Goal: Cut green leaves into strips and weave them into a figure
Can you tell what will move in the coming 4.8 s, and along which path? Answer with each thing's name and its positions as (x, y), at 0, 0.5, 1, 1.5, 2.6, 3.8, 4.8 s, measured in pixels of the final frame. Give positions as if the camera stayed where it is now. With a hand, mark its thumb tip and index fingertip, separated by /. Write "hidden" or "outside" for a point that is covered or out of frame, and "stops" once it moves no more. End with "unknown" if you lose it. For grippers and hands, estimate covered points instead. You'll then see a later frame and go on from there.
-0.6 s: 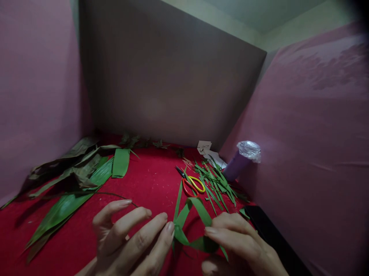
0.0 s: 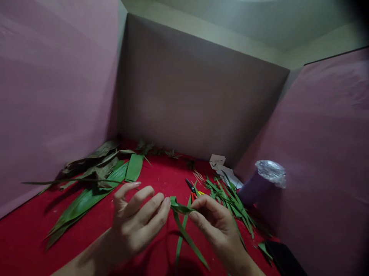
green leaf weaving with a long stem: (178, 206) (184, 203) (182, 209) (184, 227) (185, 235) (188, 244) (187, 236)
left hand: (161, 205)/(171, 204) (172, 200)/(179, 200) (167, 204)/(177, 209) (173, 222)/(182, 226) (174, 227)/(182, 230) (178, 234)/(181, 239) (178, 230)/(182, 238)
right hand: (191, 211)/(191, 215) (197, 208)/(200, 218) (197, 213)/(194, 218) (195, 228)/(191, 227) (194, 236)/(188, 235) (191, 240)/(186, 222) (190, 237)/(185, 232)

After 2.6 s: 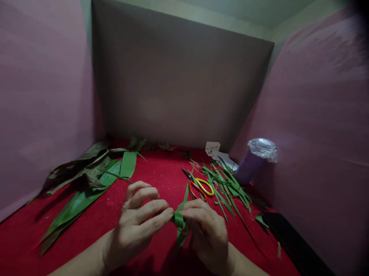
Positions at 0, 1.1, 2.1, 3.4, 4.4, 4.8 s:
green leaf weaving with a long stem: (179, 219) (181, 227) (182, 220) (179, 214) stops
left hand: (166, 213)/(175, 215) (171, 219)/(175, 224) (171, 216)/(177, 223) (170, 214)/(174, 219) (170, 213)/(174, 220) (175, 217)/(176, 224)
right hand: (189, 219)/(180, 219) (185, 223)/(178, 207) (185, 220)/(179, 217) (176, 218)/(182, 203) (178, 213)/(184, 215) (179, 216)/(183, 218)

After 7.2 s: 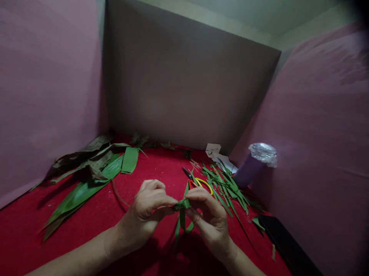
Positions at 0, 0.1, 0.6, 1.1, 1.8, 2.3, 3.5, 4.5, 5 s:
green leaf weaving with a long stem: (182, 205) (182, 205) (183, 203) (184, 204) (181, 200) (181, 197) (180, 204) (176, 201) (177, 199)
left hand: (173, 206)/(182, 208) (173, 207)/(182, 207) (174, 207)/(182, 209) (172, 207)/(180, 210) (168, 197)/(175, 196) (164, 196)/(175, 199) (176, 205)/(178, 209) (178, 200)/(174, 209) (179, 201)/(172, 208)
right hand: (188, 210)/(187, 202) (188, 210)/(187, 200) (192, 205)/(193, 205) (193, 203)/(193, 208) (196, 199)/(195, 204) (189, 199)/(186, 208) (212, 183)/(199, 180) (179, 208)/(184, 217) (177, 208)/(185, 219)

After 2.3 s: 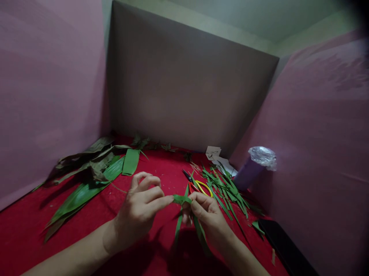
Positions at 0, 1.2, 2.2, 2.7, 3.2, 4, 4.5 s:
green leaf weaving with a long stem: (181, 199) (180, 206) (176, 203) (177, 201) (178, 201) (182, 206) (177, 206)
left hand: (164, 198)/(176, 201) (177, 207)/(178, 211) (178, 202)/(174, 211) (179, 203)/(173, 210) (179, 201)/(174, 211) (179, 209)/(176, 216) unknown
right hand: (189, 201)/(186, 210) (212, 186)/(199, 182) (179, 210)/(184, 219) (178, 210)/(185, 221) (178, 210)/(185, 220) (193, 200)/(189, 196) (213, 190)/(208, 182)

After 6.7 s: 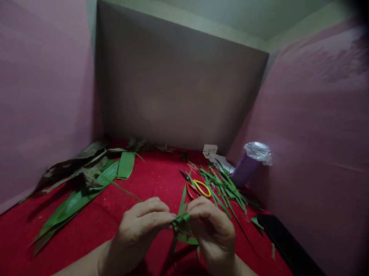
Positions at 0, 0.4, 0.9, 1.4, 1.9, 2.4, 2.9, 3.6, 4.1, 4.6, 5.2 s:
green leaf weaving with a long stem: (180, 222) (180, 220) (176, 214) (176, 211) (175, 205) (176, 209) (177, 212) (178, 218) (180, 219) (179, 215) (175, 209)
left hand: (167, 224)/(181, 222) (170, 225)/(184, 225) (169, 217)/(183, 218) (170, 211)/(175, 214) (172, 209)/(173, 207) (173, 214)/(175, 213) (174, 218)/(175, 216) (173, 221)/(180, 226) (175, 221)/(179, 223) (174, 216)/(178, 215) (173, 210)/(179, 204)
right hand: (188, 221)/(187, 223) (187, 220)/(185, 225) (190, 216)/(178, 218) (184, 212)/(181, 213) (179, 212)/(181, 215) (184, 213)/(183, 212) (182, 213)/(184, 215) (193, 206)/(186, 204) (190, 227)/(184, 209) (191, 218)/(192, 214) (187, 213)/(178, 211)

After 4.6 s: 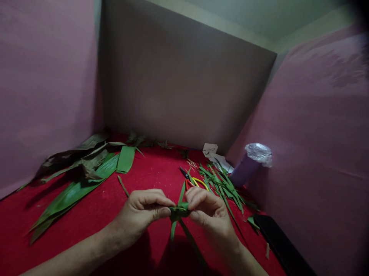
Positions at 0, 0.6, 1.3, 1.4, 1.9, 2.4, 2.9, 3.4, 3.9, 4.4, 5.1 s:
green leaf weaving with a long stem: (179, 210) (174, 204) (172, 206) (173, 213) (172, 222) (174, 232) (176, 232) (177, 218) (174, 206) stops
left hand: (173, 211)/(177, 210) (172, 205)/(178, 199) (165, 210)/(176, 201) (162, 215)/(175, 203) (158, 226)/(170, 230) (160, 235)/(170, 238) (163, 234)/(174, 240) (166, 217)/(173, 216) (171, 202)/(170, 209) (170, 201)/(169, 209) (174, 207)/(171, 216)
right hand: (190, 214)/(191, 210) (187, 209)/(178, 206) (184, 214)/(180, 211) (186, 215)/(179, 214) (188, 222)/(180, 218) (187, 225)/(182, 227) (186, 232)/(182, 229) (185, 220)/(178, 224) (183, 213)/(183, 221) (183, 211)/(186, 222) (181, 207)/(178, 214)

